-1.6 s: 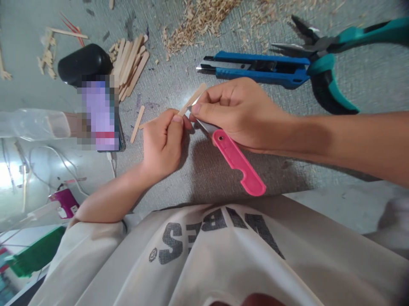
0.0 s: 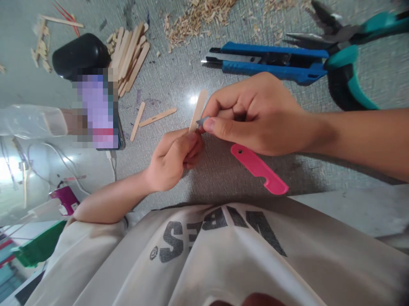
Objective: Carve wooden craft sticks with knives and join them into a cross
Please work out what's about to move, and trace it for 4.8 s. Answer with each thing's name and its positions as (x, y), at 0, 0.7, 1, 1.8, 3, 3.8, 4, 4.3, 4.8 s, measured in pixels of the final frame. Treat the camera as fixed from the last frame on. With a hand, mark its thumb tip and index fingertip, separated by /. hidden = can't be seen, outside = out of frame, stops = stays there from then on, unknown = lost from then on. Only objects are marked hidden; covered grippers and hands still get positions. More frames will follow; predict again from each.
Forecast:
pink-handled folding knife: (245, 156) (257, 163) (253, 160) (237, 161) (237, 157) (236, 157) (235, 158) (237, 157) (239, 156)
wooden craft stick: (197, 114) (196, 119) (198, 119) (197, 111) (196, 111) (201, 114) (202, 117) (205, 118) (206, 114)
left hand: (202, 128)/(180, 155) (203, 135)/(187, 161) (204, 130)/(189, 158) (198, 122)/(200, 142) (204, 123)/(197, 144) (205, 128)/(198, 151) (205, 133)/(195, 156) (207, 135)/(201, 155) (206, 132)/(199, 153)
right hand: (200, 126)/(214, 137) (199, 130)/(209, 147) (201, 127)/(215, 145) (198, 123)/(213, 134) (197, 124)/(215, 137) (202, 128)/(215, 139) stops

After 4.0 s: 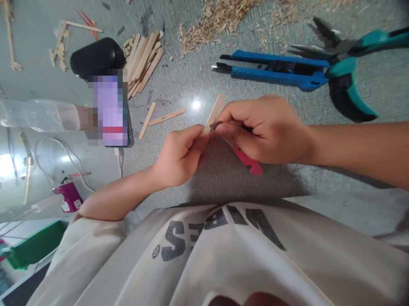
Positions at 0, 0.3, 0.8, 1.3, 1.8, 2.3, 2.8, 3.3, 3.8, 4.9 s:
pink-handled folding knife: (243, 156) (245, 156) (247, 154) (245, 150) (247, 151) (246, 151) (248, 150) (248, 152) (251, 151) (259, 156)
wooden craft stick: (213, 116) (216, 117) (218, 113) (212, 113) (210, 111) (208, 110) (219, 109) (215, 110) (212, 110) (210, 113)
left hand: (217, 131)/(203, 155) (219, 133)/(209, 153) (218, 130)/(208, 151) (213, 130)/(213, 148) (215, 128)/(212, 145) (214, 124)/(214, 143) (215, 126)/(213, 141) (207, 119)/(207, 136) (209, 122)/(209, 135) (211, 124)/(211, 141)
right hand: (215, 130)/(222, 138) (215, 129)/(223, 140) (212, 128)/(221, 139) (207, 122)/(221, 133) (212, 125)/(221, 136) (213, 123)/(222, 134) (217, 124)/(225, 134) (211, 130)/(227, 134) (213, 121)/(231, 131) (212, 121)/(227, 136)

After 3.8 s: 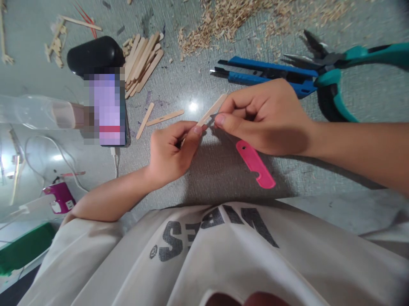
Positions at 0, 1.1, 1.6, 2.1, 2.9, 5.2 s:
pink-handled folding knife: (247, 153) (253, 158) (257, 155) (250, 157) (240, 161) (245, 157)

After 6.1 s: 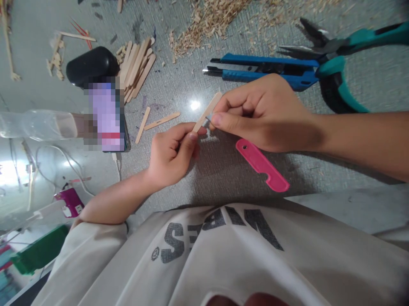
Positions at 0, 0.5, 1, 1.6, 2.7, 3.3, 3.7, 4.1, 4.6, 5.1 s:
pink-handled folding knife: (249, 153) hidden hidden (240, 155) (246, 154) (242, 159) (238, 158) (236, 158) (233, 158) (230, 150)
left hand: (201, 129)/(205, 136) (203, 131)/(208, 138) (204, 132)/(206, 137) (202, 133)/(208, 140) (200, 132)/(208, 136) (201, 138)/(202, 149) (202, 138)/(208, 144) (203, 136)/(207, 147) (205, 135)/(206, 147) (197, 125)/(209, 125)

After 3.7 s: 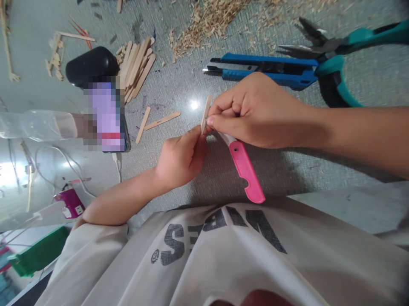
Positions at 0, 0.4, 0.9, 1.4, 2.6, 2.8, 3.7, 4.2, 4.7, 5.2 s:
pink-handled folding knife: (239, 157) (236, 157) (234, 157) (231, 149) (235, 154) (236, 157) (232, 168) (233, 171) (234, 173) (230, 173)
wooden craft stick: (205, 116) (205, 116) (205, 115) (208, 107) (199, 117) (200, 119) (230, 151) (233, 159) (235, 159) (224, 152)
left hand: (202, 137)/(209, 143) (204, 135)/(207, 146) (205, 135)/(206, 147) (198, 124)/(209, 125) (192, 120)/(197, 128) (193, 123)/(200, 129) (205, 162)/(225, 147) (208, 169)/(227, 170) (209, 166)/(219, 162) (203, 156)/(222, 158)
right hand: (199, 127)/(241, 131) (195, 127)/(231, 135) (208, 122)/(223, 137) (207, 118)/(215, 131) (200, 124)/(213, 137) (200, 124)/(214, 139) (226, 158)/(224, 165) unknown

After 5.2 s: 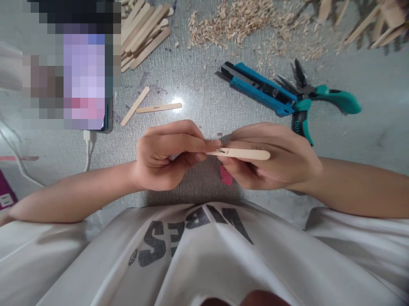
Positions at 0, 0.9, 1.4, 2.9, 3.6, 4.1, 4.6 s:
pink-handled folding knife: (226, 174) (228, 168) (248, 165) hidden (232, 162) stops
wooden craft stick: (231, 153) (207, 112) (212, 114) (208, 112) (214, 112) (215, 112) (219, 114)
left hand: (207, 153)/(229, 159) (203, 125)/(202, 137) (202, 130)/(203, 139) (200, 124)/(196, 139) (209, 126)/(202, 138) (210, 126)/(201, 138) (217, 128)/(201, 141)
right hand: (220, 160)/(217, 165) (199, 132)/(223, 141) (203, 129)/(216, 139) unknown

